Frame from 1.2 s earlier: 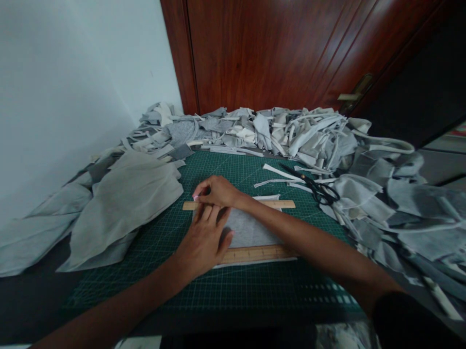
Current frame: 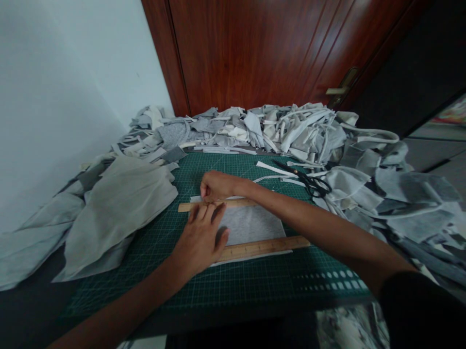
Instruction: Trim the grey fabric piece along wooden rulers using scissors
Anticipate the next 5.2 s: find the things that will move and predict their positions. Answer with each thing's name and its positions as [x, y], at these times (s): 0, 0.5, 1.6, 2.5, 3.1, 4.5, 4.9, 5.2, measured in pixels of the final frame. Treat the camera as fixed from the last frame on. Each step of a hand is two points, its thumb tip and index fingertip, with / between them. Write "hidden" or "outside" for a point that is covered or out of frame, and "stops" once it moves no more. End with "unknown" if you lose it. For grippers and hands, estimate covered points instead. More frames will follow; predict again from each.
wooden ruler: [233, 203] [233, 203] [235, 202] [235, 203] [230, 193] [237, 192] stops
left hand: [226, 228]/[226, 207] [226, 228]/[226, 207] [226, 227]/[227, 207] [221, 225]/[227, 210] [219, 221]/[220, 199] [214, 210]/[218, 196] stops
right hand: [208, 199]/[205, 202] [220, 198]/[217, 201] [270, 194]/[266, 198] [261, 204]/[258, 204] [253, 192]/[251, 192] [260, 190]/[255, 187] [287, 189]/[283, 186] [288, 187]/[285, 187]

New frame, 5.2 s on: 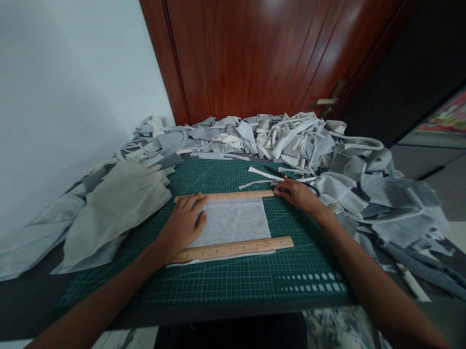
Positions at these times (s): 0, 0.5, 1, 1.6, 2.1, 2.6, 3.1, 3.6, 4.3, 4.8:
pink tailor's chalk: hidden [278, 174] [255, 180] stops
black scissors: [291, 179] [291, 179] [294, 182] [302, 168] [315, 170] [307, 199] [297, 196] [294, 197] [295, 197] [292, 196]
left hand: [205, 213]/[209, 199] [202, 211]/[208, 199] [206, 204]/[208, 202] [212, 195]/[217, 195] stops
right hand: [277, 192]/[275, 192] [276, 175]/[273, 171] [302, 193]/[300, 190] [309, 181]/[310, 176] [320, 191]/[321, 188] [326, 201]/[324, 207] [316, 198]/[312, 207] [315, 198]/[310, 207] [315, 198]/[310, 208] [309, 195]/[305, 206]

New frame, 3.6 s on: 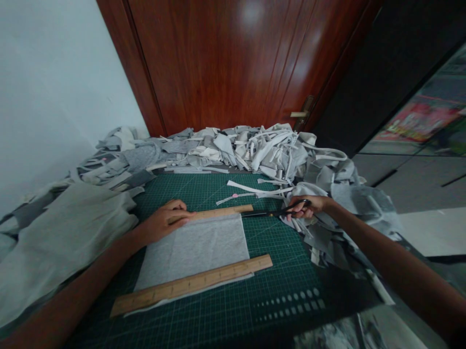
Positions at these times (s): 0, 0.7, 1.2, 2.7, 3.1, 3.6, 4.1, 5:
black scissors: [274, 214] [275, 214] [271, 214] [266, 209] [266, 209] [266, 211] [262, 211] [254, 210]
right hand: [295, 212]/[291, 221] [295, 212]/[291, 222] [289, 210]/[286, 221] [289, 209]/[285, 215] [289, 208]/[287, 213] [288, 212]/[288, 214] [287, 210]/[287, 214] [281, 208]/[280, 213]

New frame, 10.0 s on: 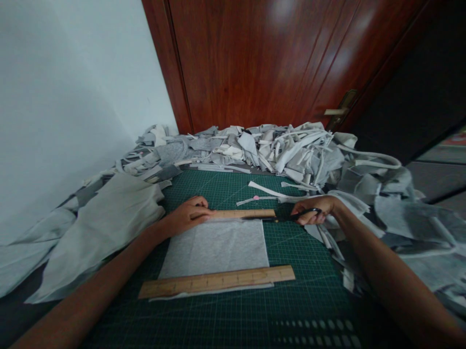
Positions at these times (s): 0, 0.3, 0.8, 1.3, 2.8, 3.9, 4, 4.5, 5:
black scissors: [280, 218] [281, 219] [280, 219] [280, 218] [280, 219] [269, 216] [268, 216] stops
right hand: [301, 224]/[305, 219] [301, 225]/[306, 218] [300, 225]/[308, 218] [300, 225]/[308, 218] [302, 221]/[305, 221] [291, 210]/[292, 221] [288, 210]/[290, 220] stops

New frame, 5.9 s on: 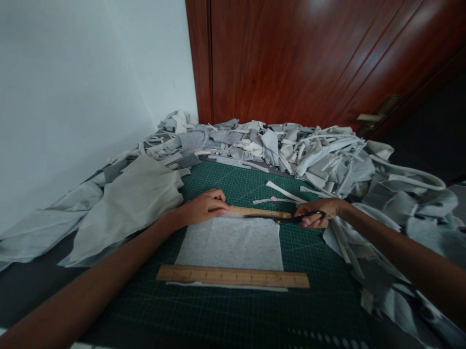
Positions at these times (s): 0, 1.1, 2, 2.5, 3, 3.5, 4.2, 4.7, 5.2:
black scissors: [283, 220] [276, 219] [275, 218] [269, 219] [270, 221] [271, 220] [270, 223] [260, 220] [255, 218]
left hand: [227, 212]/[233, 210] [228, 214]/[233, 213] [228, 215]/[233, 214] [226, 212]/[232, 214] [226, 212]/[231, 214] [226, 212]/[231, 214] [226, 212]/[232, 213] [222, 204]/[233, 206] [222, 205]/[230, 205]
right hand: [303, 226]/[307, 224] [296, 218]/[299, 226] [295, 216]/[297, 225] [288, 215]/[292, 224] [290, 216]/[293, 227] [287, 221]/[291, 227] [291, 221]/[293, 231] [278, 216]/[281, 226] [268, 215]/[275, 223]

